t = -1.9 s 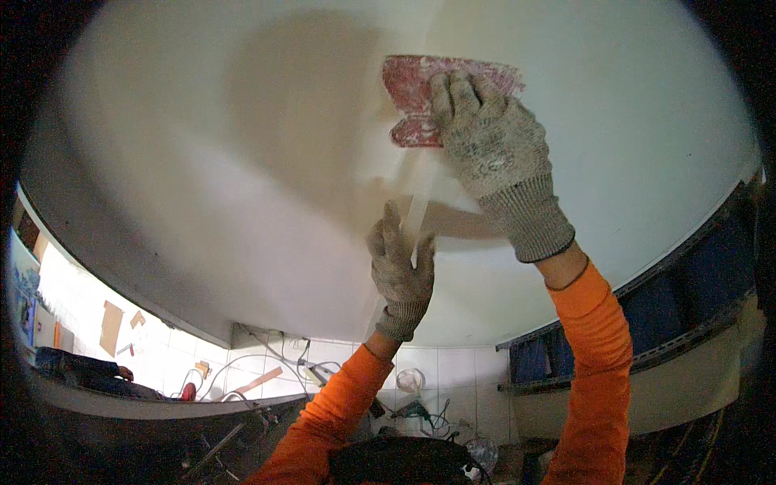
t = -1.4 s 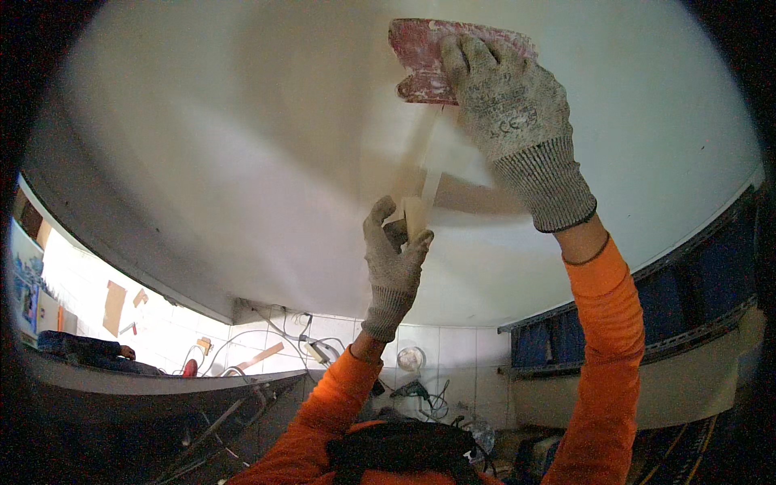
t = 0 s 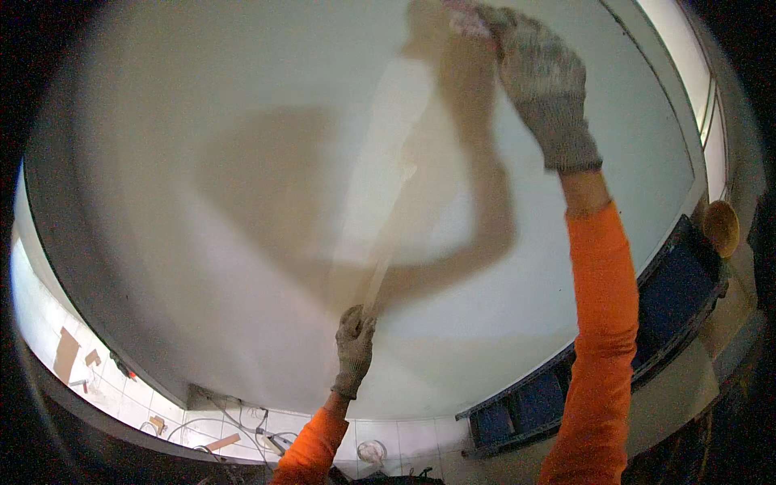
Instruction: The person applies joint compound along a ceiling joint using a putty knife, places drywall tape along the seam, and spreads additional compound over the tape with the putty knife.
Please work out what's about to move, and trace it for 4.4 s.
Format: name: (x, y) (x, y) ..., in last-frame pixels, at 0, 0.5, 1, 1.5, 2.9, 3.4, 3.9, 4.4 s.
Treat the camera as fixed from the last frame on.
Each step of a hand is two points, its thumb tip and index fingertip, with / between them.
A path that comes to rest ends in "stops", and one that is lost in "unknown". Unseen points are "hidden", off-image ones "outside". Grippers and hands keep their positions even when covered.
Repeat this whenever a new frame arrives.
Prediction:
red putty knife: (467, 17) (384, 176) (349, 285) (422, 140) (439, 158) (420, 100) (502, 8) hidden
roll of drywall tape: (365, 320) (361, 322) (360, 328) (363, 324) (357, 328) (356, 324) (355, 324) (382, 318)
left hand: (369, 321)/(365, 311) (370, 323)/(367, 313) (368, 325)/(368, 314) (372, 324)/(369, 314) (366, 325)/(363, 317) (367, 325)/(362, 314) (362, 323)/(358, 315) (388, 317)/(381, 306)
right hand: (496, 60)/(498, 25) (402, 206)/(401, 167) (373, 297)/(369, 261) (452, 168)/(421, 136) (468, 182)/(462, 157) (430, 127)/(437, 101) (501, 29)/(496, 5) outside

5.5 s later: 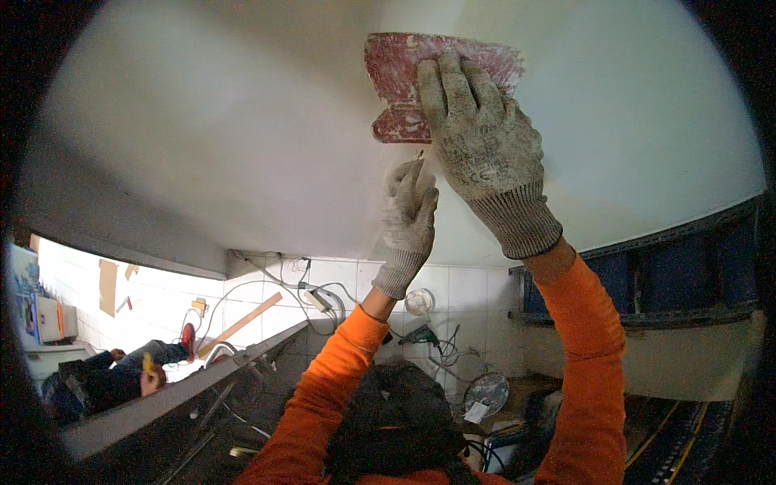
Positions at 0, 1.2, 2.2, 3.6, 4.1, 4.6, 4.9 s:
red putty knife: (422, 80) (400, 147) (407, 145) (427, 116) (392, 184) (394, 212) (390, 177)
roll of drywall tape: (421, 182) (400, 221) (399, 221) (399, 221) (398, 218) (395, 231) (397, 237)
left hand: (434, 188)/(425, 165) (407, 228)/(396, 201) (404, 225)/(391, 205) (407, 221)/(391, 204) (405, 220)/(385, 202) (401, 231)/(385, 215) (403, 236)/(390, 222)
right hand: (448, 127)/(431, 62) (435, 179)/(420, 150) (443, 161)/(418, 140) (460, 139)/(453, 107) (413, 196)/(411, 185) (450, 241)/(420, 213) (432, 199)/(401, 171)

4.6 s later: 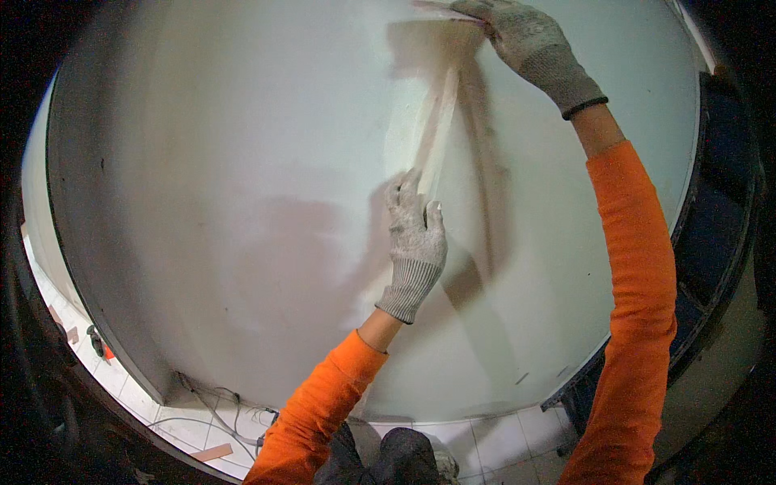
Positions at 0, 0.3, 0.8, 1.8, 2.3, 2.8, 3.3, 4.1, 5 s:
red putty knife: (446, 8) (432, 48) (427, 79) (437, 91) (441, 140) (457, 52) (431, 155) (425, 190) (431, 121)
roll of drywall tape: (426, 206) (430, 214) (430, 203) (428, 215) (425, 211) (427, 215) (421, 221) (423, 256) (406, 279)
left hand: (434, 205)/(414, 170) (437, 209)/(422, 175) (437, 204)/(420, 175) (440, 219)/(418, 185) (433, 213)/(419, 187) (437, 219)/(429, 193) (430, 227)/(420, 204) (427, 265)/(423, 247) (418, 295)/(413, 270)
right hand: (486, 18)/(461, 3) (465, 53)/(440, 37) (450, 84)/(430, 65) (476, 99)/(447, 71) (473, 159)/(452, 124) (486, 70)/(480, 54) (451, 186)/(443, 154) (442, 218)/(432, 182) (457, 144)/(443, 117)

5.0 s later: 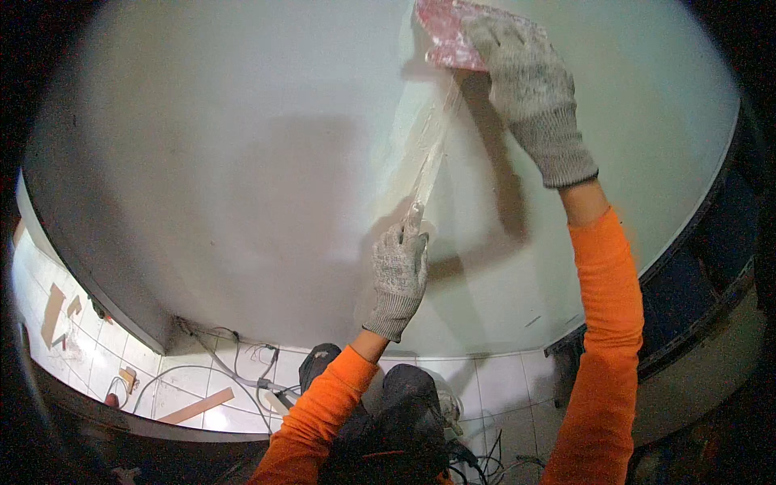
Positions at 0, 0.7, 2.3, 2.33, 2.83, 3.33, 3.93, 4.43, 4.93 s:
red putty knife: (461, 32) (417, 175) (402, 148) (408, 130) (426, 180) (498, 66) (409, 196) (460, 4) (436, 61)
roll of drywall tape: (413, 230) (411, 247) (402, 261) (402, 261) (405, 272) (403, 274) (403, 278) stops
left hand: (427, 251)/(422, 221) (414, 264)/(410, 241) (406, 274)/(401, 247) (405, 275)/(399, 245) (409, 281)/(404, 251) (406, 282)/(397, 250) (408, 287)/(403, 253) (408, 291)/(402, 259) (409, 294)/(403, 260)
right hand: (497, 67)/(481, 27) (426, 214)/(418, 165) (447, 181)/(408, 139) (454, 160)/(414, 119) (454, 206)/(427, 178) (510, 117)/(516, 88) (448, 230)/(441, 193) (489, 33)/outside (508, 112)/(491, 73)

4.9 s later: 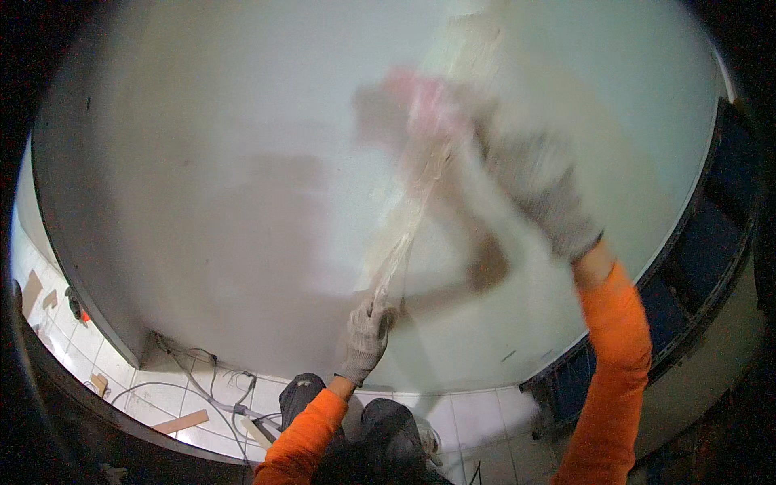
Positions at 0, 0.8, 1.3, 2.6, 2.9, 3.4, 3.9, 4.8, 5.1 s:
red putty knife: (430, 107) (403, 203) (382, 248) (358, 288) (358, 314) (342, 353) (370, 287) (390, 281) (364, 335)
roll of drywall tape: (384, 310) (381, 320) (381, 329) (353, 359) (354, 367) (352, 372) (351, 377) (348, 382) (351, 383)
left hand: (385, 324)/(382, 290) (381, 328)/(382, 297) (376, 334)/(368, 305) (355, 366)/(358, 344) (351, 376)/(355, 357) (349, 382)/(349, 373) (352, 380)/(350, 362) (349, 384)/(348, 364) (352, 385)/(350, 371)
right hand: (488, 154)/(476, 120) (425, 234)/(404, 197) (387, 284)/(382, 245) (387, 310)/(373, 278) (364, 342)/(357, 312) (353, 374)/(346, 349) (392, 311)/(369, 294) (397, 304)/(395, 277) (364, 358)/(366, 331)

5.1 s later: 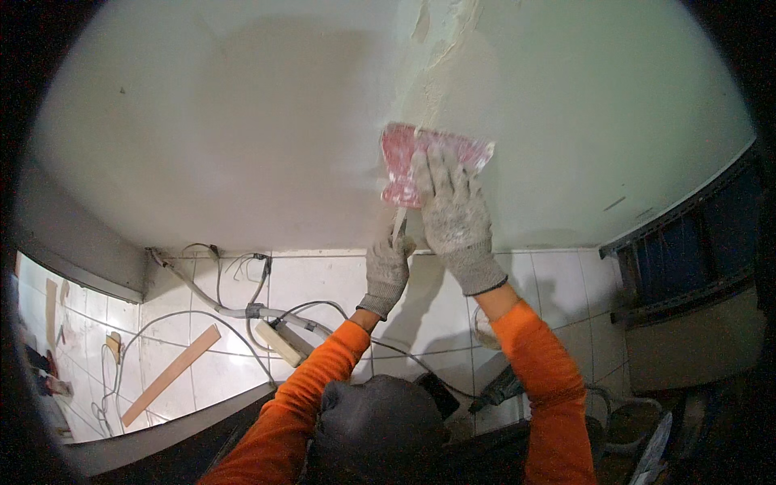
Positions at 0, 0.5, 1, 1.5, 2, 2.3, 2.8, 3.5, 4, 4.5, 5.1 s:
red putty knife: (424, 160) (443, 3) (400, 196) (471, 79) (485, 40) (439, 29) (419, 186) (409, 225) (407, 239) (449, 235) (499, 265)
roll of drywall tape: (404, 245) (402, 249) (394, 250) (397, 253) (399, 255) (392, 255) (395, 263) (385, 297) (410, 312) stops
left hand: (405, 247)/(401, 225) (404, 254)/(402, 220) (397, 247)/(391, 228) (405, 260)/(398, 230) (403, 256)/(398, 226) (398, 258)/(390, 231) (394, 267)/(392, 237) (380, 312)/(379, 288) (397, 315)/(387, 299) (396, 255)/(384, 253) (404, 274)/(406, 275)
right hand: (425, 200)/(427, 150) (485, 78)/(473, 7) (419, 221)/(407, 170) (503, 122)/(464, 82) (557, 148)/(536, 109) (487, 37)/outside (430, 222)/(420, 179) (419, 253)/(409, 220) (411, 267)/(407, 237) (470, 268)/(464, 241) (516, 268)/(509, 267)

